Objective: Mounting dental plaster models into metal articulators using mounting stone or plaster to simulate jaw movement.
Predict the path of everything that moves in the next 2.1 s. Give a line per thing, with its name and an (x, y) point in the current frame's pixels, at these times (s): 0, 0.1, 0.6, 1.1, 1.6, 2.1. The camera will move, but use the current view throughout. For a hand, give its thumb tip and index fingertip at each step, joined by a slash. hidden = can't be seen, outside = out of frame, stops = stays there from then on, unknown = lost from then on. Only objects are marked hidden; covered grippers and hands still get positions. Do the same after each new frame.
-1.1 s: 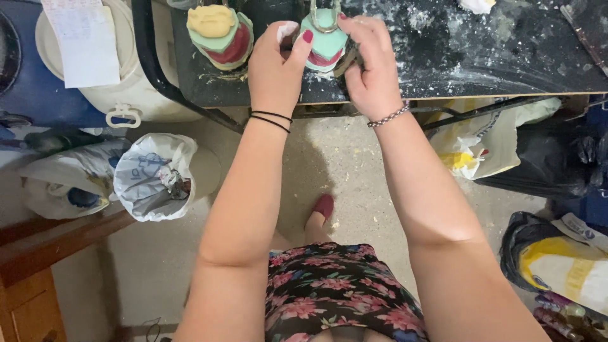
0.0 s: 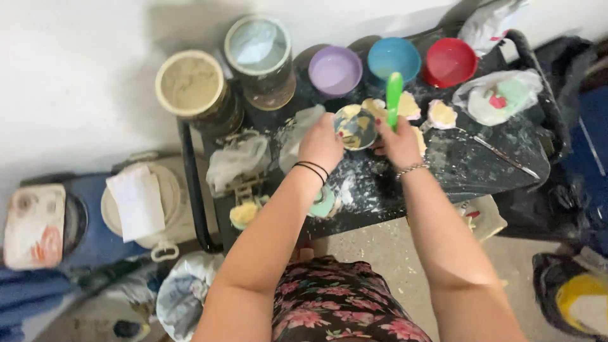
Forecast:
dark rubber mixing bowl with yellow plaster: (354, 127) (351, 124) (367, 147) (390, 235) (380, 257) (312, 233)
green plastic spatula: (393, 102) (389, 103) (411, 127) (410, 202) (400, 236) (305, 249)
left hand: (341, 138)/(334, 119) (338, 131)/(331, 115) (351, 141)/(362, 121) (394, 228)/(387, 195) (371, 259)/(371, 214) (277, 225)/(299, 190)
right hand: (380, 117)/(383, 124) (374, 122)/(379, 124) (399, 151)/(405, 144) (436, 201)/(424, 194) (439, 229)/(416, 222) (353, 267)/(333, 252)

